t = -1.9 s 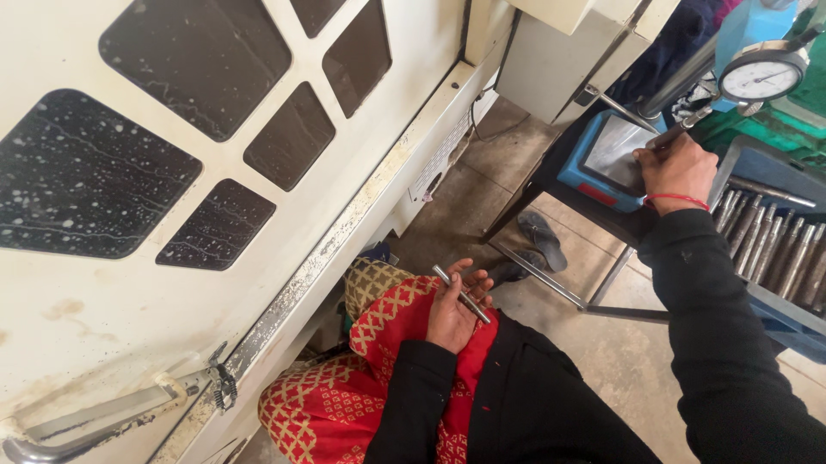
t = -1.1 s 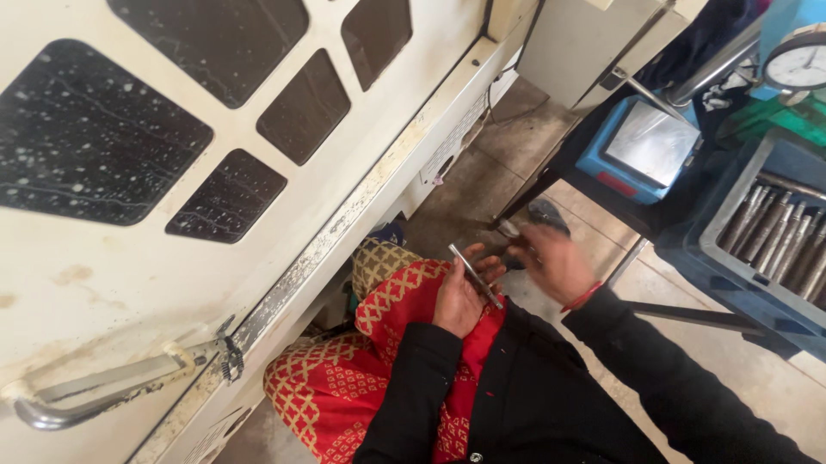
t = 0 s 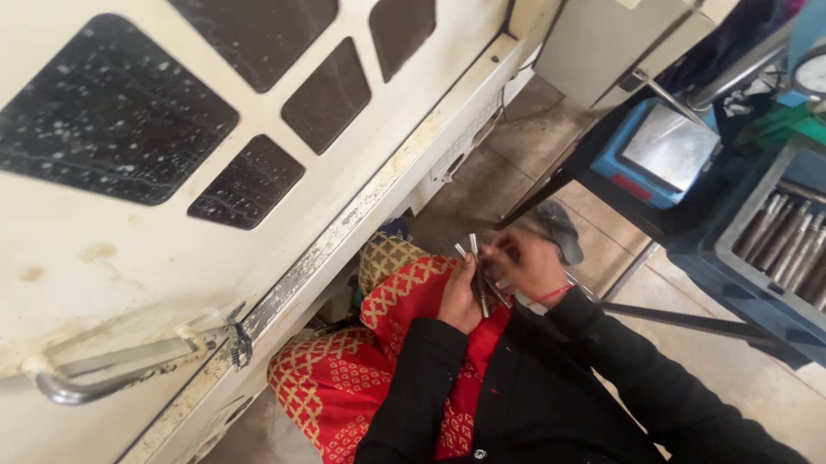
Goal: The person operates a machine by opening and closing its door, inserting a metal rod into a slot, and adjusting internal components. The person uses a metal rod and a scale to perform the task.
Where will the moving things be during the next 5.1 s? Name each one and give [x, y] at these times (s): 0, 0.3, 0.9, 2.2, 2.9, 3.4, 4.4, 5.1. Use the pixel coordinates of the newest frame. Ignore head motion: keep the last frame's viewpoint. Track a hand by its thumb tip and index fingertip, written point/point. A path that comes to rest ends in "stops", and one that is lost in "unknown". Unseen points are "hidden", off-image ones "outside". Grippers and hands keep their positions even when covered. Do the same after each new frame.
steel rod with shiny end: [478, 272] [499, 260] [738, 197] [704, 140] [717, 177] [507, 244] [492, 264] [486, 267]
steel rod with shiny end: [479, 275] [509, 259] [750, 206] [721, 131] [740, 167] [515, 240] [511, 251] [503, 253]
steel rod with shiny end: hidden hidden hidden hidden [779, 171] [486, 261] [481, 277] [478, 274]
right hand: [489, 257]/[493, 249] [502, 280]/[504, 273] [729, 191]/[730, 193] [703, 161]/[739, 146] [702, 193]/[728, 194] [502, 253]/[496, 246] [485, 278]/[498, 260] [486, 282]/[497, 257]

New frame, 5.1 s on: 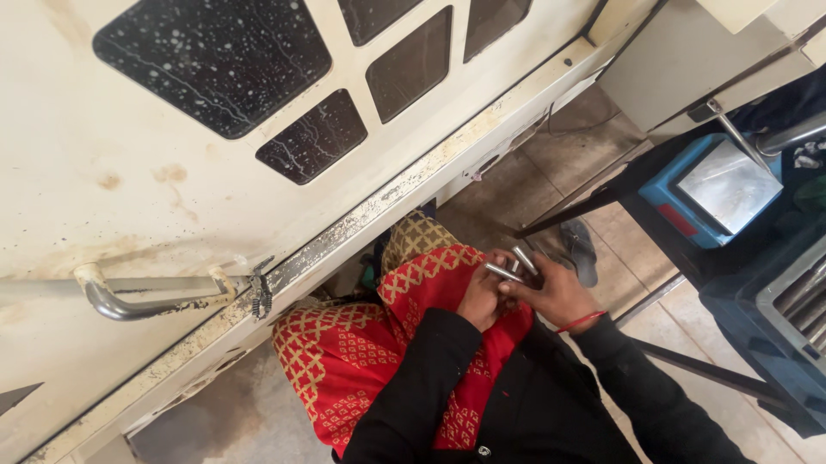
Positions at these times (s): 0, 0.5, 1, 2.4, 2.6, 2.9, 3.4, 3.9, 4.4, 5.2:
right hand: [506, 290]/[521, 267] [517, 277]/[516, 267] [509, 284]/[517, 274] [501, 289]/[513, 259] [515, 279]/[521, 254] [516, 286]/[517, 272] [517, 283]/[519, 281] [501, 295]/[512, 276] [511, 293]/[516, 264] [509, 295]/[523, 270]

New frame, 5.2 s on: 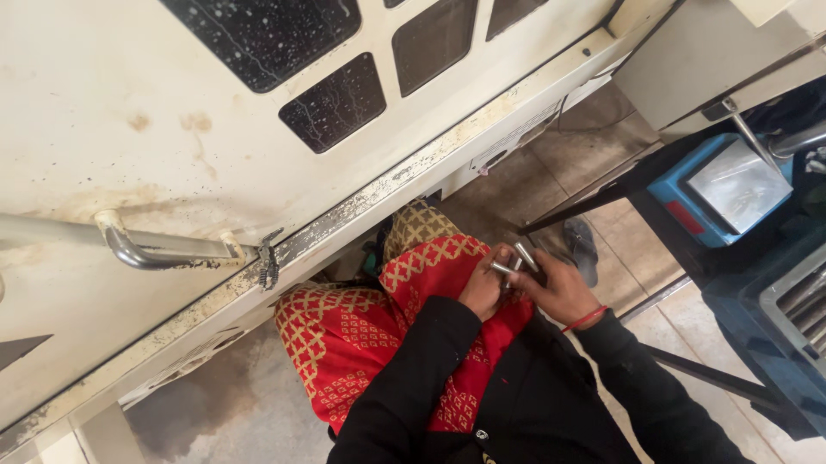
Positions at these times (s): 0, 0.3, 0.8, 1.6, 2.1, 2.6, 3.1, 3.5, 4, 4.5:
steel rod with shiny end: [507, 272] [510, 261] [505, 271] [504, 269] [550, 269] [718, 288] hidden hidden hidden hidden
steel rod with shiny end: [529, 262] [530, 257] [528, 260] [518, 260] [560, 269] [709, 276] hidden hidden hidden hidden
steel rod with shiny end: [512, 271] [512, 271] [511, 272] [506, 279] [509, 277] [497, 273] [492, 275] [492, 276] [515, 285] outside
left hand: [504, 248]/[518, 260] [501, 249]/[514, 257] [502, 248]/[518, 260] [503, 254]/[518, 252] [501, 253]/[511, 266] [495, 252]/[503, 267] [488, 255]/[496, 267] [490, 255]/[497, 267] [513, 267]/[525, 264] [513, 270]/[530, 268]
right hand: [511, 283]/[527, 260] [515, 274]/[522, 254] [517, 276]/[521, 260] [521, 277]/[518, 254] [526, 279]/[534, 263] [743, 271]/[725, 259] outside outside [515, 287]/[522, 279] [804, 243]/[814, 249]

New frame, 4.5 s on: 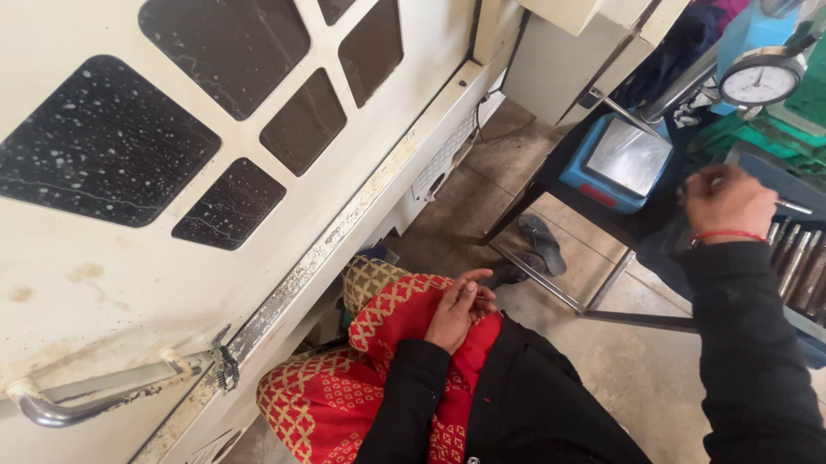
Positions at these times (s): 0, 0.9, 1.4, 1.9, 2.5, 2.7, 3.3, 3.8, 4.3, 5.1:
dark steel rod: hidden hidden hidden hidden hidden hidden hidden [354, 445] [313, 409] outside
dark steel rod with machined tip: hidden hidden hidden hidden hidden hidden hidden [363, 437] [345, 362] [61, 364]
left hand: [472, 283]/[488, 276] [461, 277]/[478, 270] [461, 275]/[477, 269] [460, 275]/[476, 268] [461, 274]/[479, 267] [463, 273]/[479, 267] [451, 293]/[478, 292] [339, 431]/[352, 409] [324, 409]/[310, 372] outside
right hand: [701, 181]/[711, 183] [716, 198]/[742, 194] [718, 187]/[741, 193] [720, 188]/[742, 190] [709, 180]/[732, 176] [712, 183]/[733, 176] [544, 264]/[558, 246] [396, 425]/[379, 403] [362, 382]/[348, 382] [20, 384]/[8, 359]

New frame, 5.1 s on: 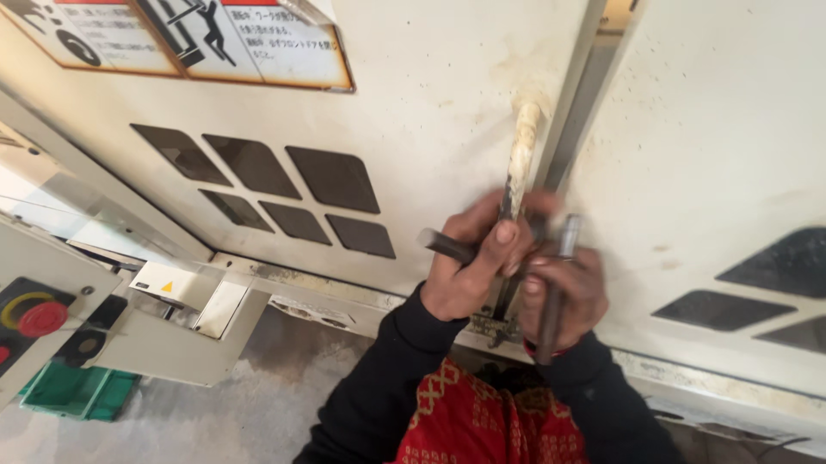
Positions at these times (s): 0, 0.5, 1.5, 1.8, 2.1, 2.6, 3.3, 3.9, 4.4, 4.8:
dark steel rod: [454, 249] [464, 269] [462, 265] [453, 253] [455, 266] [450, 274] [446, 279] stops
dark steel rod with machined tip: [556, 291] [546, 305] [537, 306] stops
left hand: [514, 231]/[544, 213] [518, 250]/[542, 224] [517, 250]/[542, 227] [505, 245]/[535, 240] [504, 251]/[535, 227] [484, 259]/[531, 215] [484, 264]/[520, 209] [481, 266]/[520, 209] [482, 266]/[519, 203] [488, 266]/[527, 212]
right hand: [532, 275]/[546, 262] [517, 291]/[524, 284] [508, 286]/[512, 282] [507, 288]/[511, 290] stops

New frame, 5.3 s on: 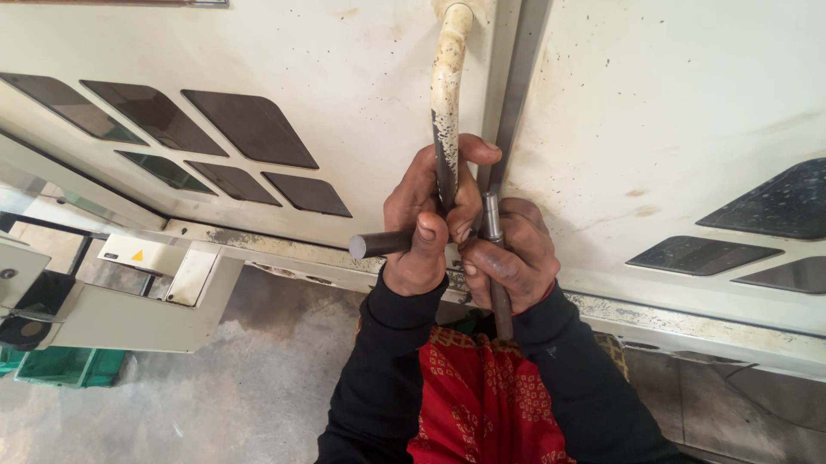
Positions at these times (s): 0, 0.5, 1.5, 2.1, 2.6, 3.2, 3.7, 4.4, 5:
dark steel rod: [387, 244] [387, 244] [391, 244] [389, 245] [389, 244] [385, 241] [384, 240] [394, 244] [405, 248]
left hand: [424, 224]/[483, 148] [426, 223]/[481, 150] [436, 221]/[484, 154] [435, 225]/[479, 152] [435, 224]/[481, 153] [431, 222]/[477, 158] [429, 221]/[477, 163] [446, 216]/[478, 163] [452, 221]/[477, 153]

